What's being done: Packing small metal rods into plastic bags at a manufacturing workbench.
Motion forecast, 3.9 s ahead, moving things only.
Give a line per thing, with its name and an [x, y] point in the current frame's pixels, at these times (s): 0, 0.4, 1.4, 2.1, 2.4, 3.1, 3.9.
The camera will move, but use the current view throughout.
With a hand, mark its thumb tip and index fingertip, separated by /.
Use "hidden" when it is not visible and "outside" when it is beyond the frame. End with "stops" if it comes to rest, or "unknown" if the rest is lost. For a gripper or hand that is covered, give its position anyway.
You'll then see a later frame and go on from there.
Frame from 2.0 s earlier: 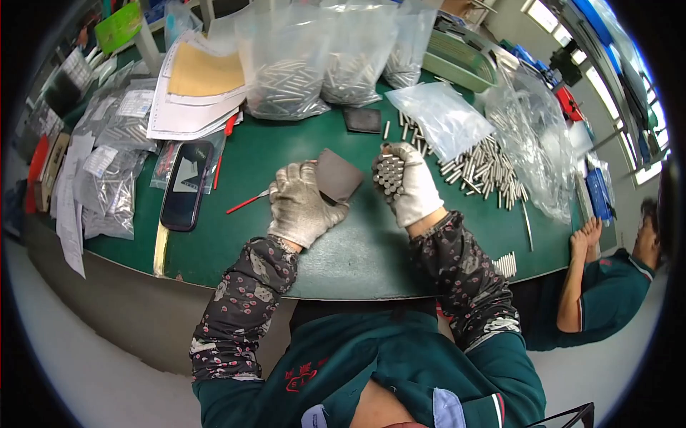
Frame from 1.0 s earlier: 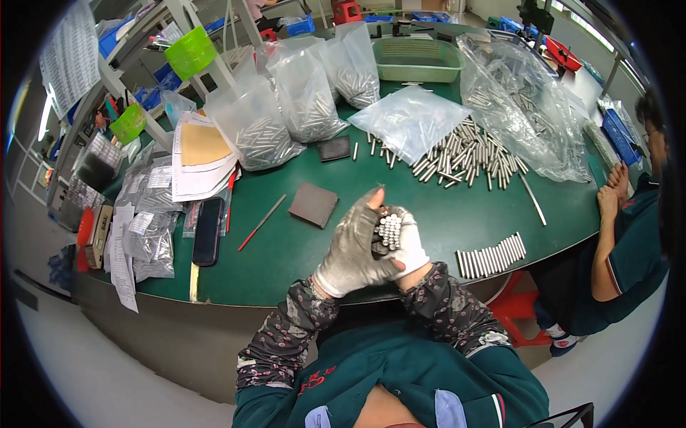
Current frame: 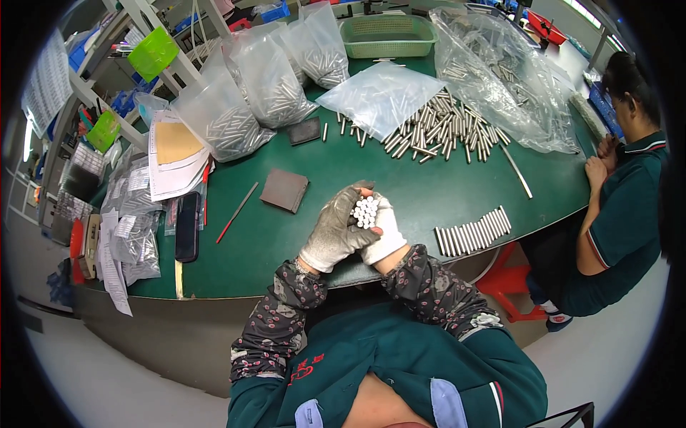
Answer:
bundle of metal rods: [366, 211] [363, 240] [398, 233] [397, 221] [393, 195] [359, 188] [305, 179]
translucent plastic bag: [382, 97] [382, 97] [381, 138] [367, 126] [346, 136] [326, 169] [301, 174]
left hand: [387, 235]/[368, 190] [362, 172]/[365, 161] [372, 152]/[363, 130] [364, 181]/[367, 171] [366, 192]/[371, 182] [369, 182]/[372, 157] [270, 139]/[270, 131]
right hand: [367, 189]/[361, 193] [358, 202]/[355, 214] [396, 199]/[386, 203] [391, 188]/[376, 185] [394, 159]/[385, 160] [348, 147]/[339, 153] [358, 170]/[306, 180]

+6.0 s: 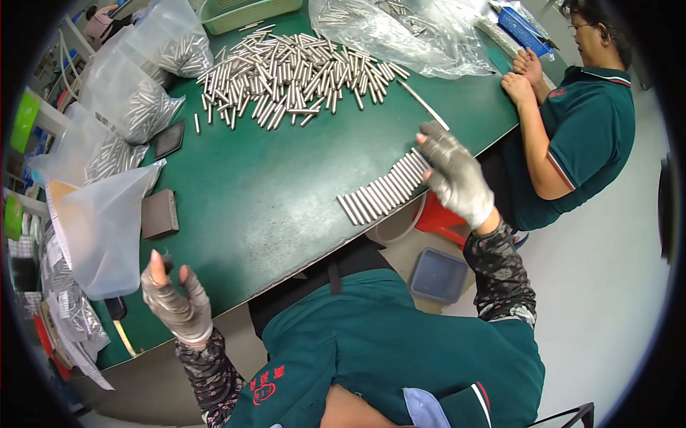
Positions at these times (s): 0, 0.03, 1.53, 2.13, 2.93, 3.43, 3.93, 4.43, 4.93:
bundle of metal rods: [386, 192] [386, 192] [338, 222] [282, 225] [212, 229] [217, 232] [215, 245] [216, 245] [201, 216]
left hand: [178, 264]/[151, 249] [186, 266]/[159, 250] [316, 277]/[310, 262] [298, 251]/[343, 234] [257, 235]/[234, 200] [256, 232]/[233, 202] [255, 237]/[211, 191] [253, 234]/[206, 190] [229, 196]/[212, 193]
right hand: [424, 174]/[422, 136] [417, 186]/[413, 145] [333, 242]/[325, 215] [320, 293]/[319, 255] [247, 201]/[236, 185] [244, 229]/[235, 209] [242, 244]/[233, 217] [234, 209]/[236, 214] [223, 171]/[209, 198]

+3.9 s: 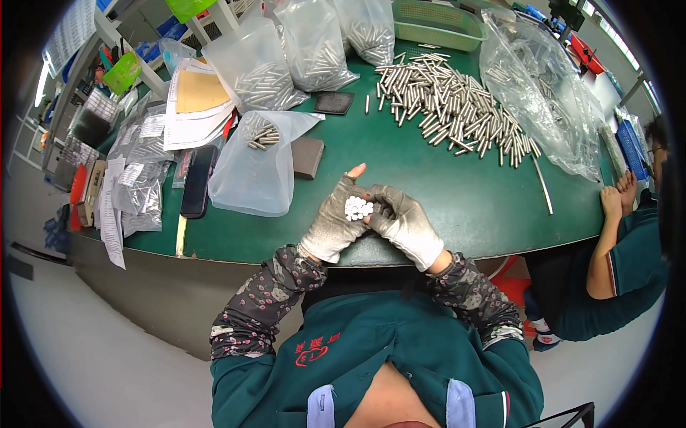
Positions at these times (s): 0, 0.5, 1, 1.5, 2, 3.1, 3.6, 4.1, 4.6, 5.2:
gray-brown sanding block: [307, 157] [307, 157] [307, 157] [307, 157] [322, 161] hidden hidden [354, 196] [360, 192] [392, 233]
bundle of metal rods: [358, 209] [360, 209] [367, 180] [384, 177] hidden hidden hidden hidden hidden [416, 177]
translucent plastic bag: [255, 164] [255, 164] [255, 164] [255, 164] [266, 163] [281, 182] stops
left hand: [377, 221]/[359, 165] [375, 219]/[359, 162] [382, 178]/[369, 167] [397, 202]/[369, 154] [329, 183]/[302, 154] [371, 221]/[354, 173] [370, 223]/[353, 171] [371, 223]/[355, 171] [369, 220]/[353, 171] [382, 231]/[361, 160]
right hand: [364, 221]/[365, 196] [373, 190]/[369, 195] [383, 156]/[355, 170] [389, 143]/[382, 152] [380, 179]/[387, 177] [353, 187]/[359, 180] [354, 191]/[358, 186] [356, 190]/[361, 182] [354, 180]/[358, 175] [413, 145]/[410, 154]

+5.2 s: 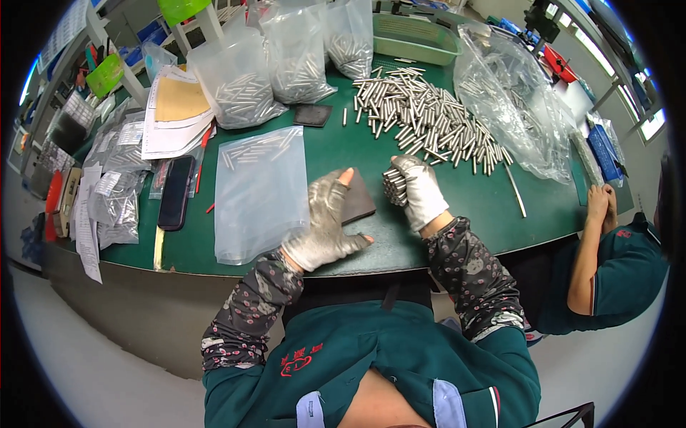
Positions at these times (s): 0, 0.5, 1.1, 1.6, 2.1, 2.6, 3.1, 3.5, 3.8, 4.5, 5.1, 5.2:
gray-brown sanding block: [356, 199] [356, 199] [356, 199] [361, 199] [398, 179] [405, 182] stops
bundle of metal rods: [396, 186] [367, 186] [338, 186] [342, 192] [346, 198] [280, 190] [204, 250] [219, 239] [210, 240] [240, 238] [277, 192] hidden
translucent plastic bag: [260, 194] [260, 194] [260, 194] [260, 194] [260, 194] [260, 194] [266, 191] [265, 194] [266, 194] [266, 195] [256, 179] [259, 177]
left hand: [363, 239]/[343, 171] [383, 201]/[362, 151] [352, 206]/[335, 166] [364, 212]/[355, 175] [359, 215]/[349, 173] [320, 211]/[298, 170] [237, 258]/[203, 222] [246, 247]/[219, 214] [235, 239]/[218, 229] [264, 247]/[234, 216] [282, 202]/[280, 198] [288, 190]/[282, 186]
right hand: [393, 156]/[390, 164] [367, 168]/[370, 169] [375, 218]/[380, 174] [366, 214]/[364, 166] [391, 201]/[397, 163] [345, 244]/[341, 193] [254, 252]/[238, 216] [265, 252]/[249, 223] [259, 246]/[255, 224] [296, 224]/[291, 215] [294, 190]/[286, 187] [296, 185]/[288, 182]

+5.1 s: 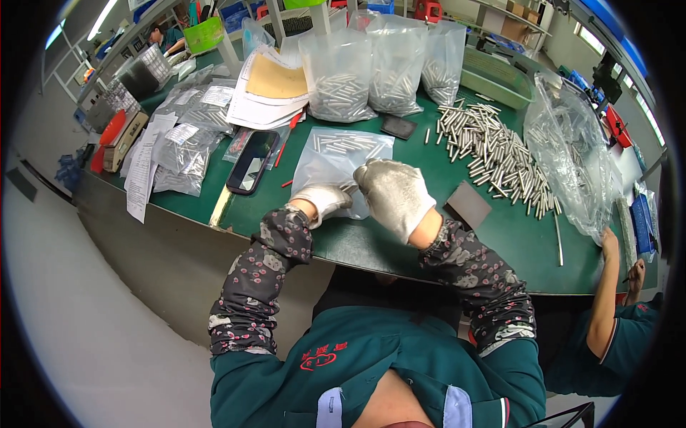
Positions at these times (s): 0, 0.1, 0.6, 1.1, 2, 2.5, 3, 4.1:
translucent plastic bag: [341, 169] [339, 169] [348, 176] [352, 114] [336, 95] stops
left hand: [351, 198]/[347, 195] [359, 189]/[352, 185] [297, 202]/[307, 195] [280, 121]/[295, 117] [281, 89]/[300, 50] [253, 178]/[233, 157] [270, 162]/[237, 147] [252, 151]/[225, 135]
right hand: [372, 189]/[366, 184] [376, 184]/[369, 180] [384, 224]/[359, 185] [406, 95]/[400, 88] [409, 86]/[392, 44] [458, 226]/[456, 201] [472, 244]/[471, 223] [479, 242]/[487, 218]

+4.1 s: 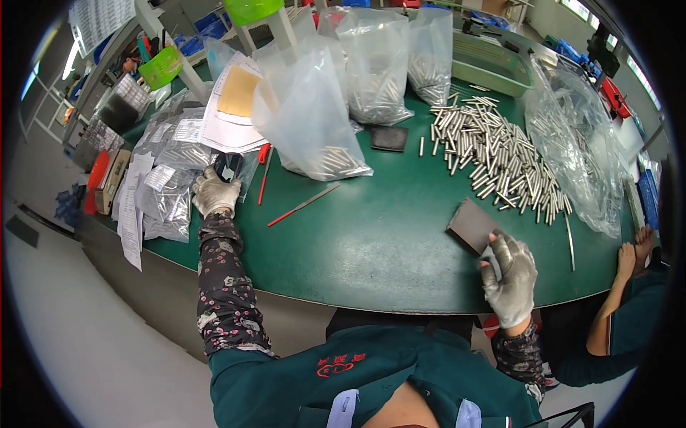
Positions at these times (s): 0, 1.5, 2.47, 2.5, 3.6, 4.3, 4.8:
gray-brown sanding block: [475, 227] [386, 146] stops
handful of loose metal rods: hidden [477, 183] [438, 255] [440, 254] [449, 251] [442, 252] [434, 261]
left hand: [234, 182]/[204, 169] [472, 207]/[476, 166] [422, 280]/[440, 232] [426, 281]/[444, 233] [434, 275]/[446, 258] [426, 268]/[447, 258] [420, 278]/[431, 262]
right hand: [484, 264]/[492, 238] [471, 203]/[488, 168] [455, 267]/[453, 244] [458, 270]/[457, 247] [475, 274]/[476, 252] [462, 274]/[463, 253] [451, 299]/[449, 270]

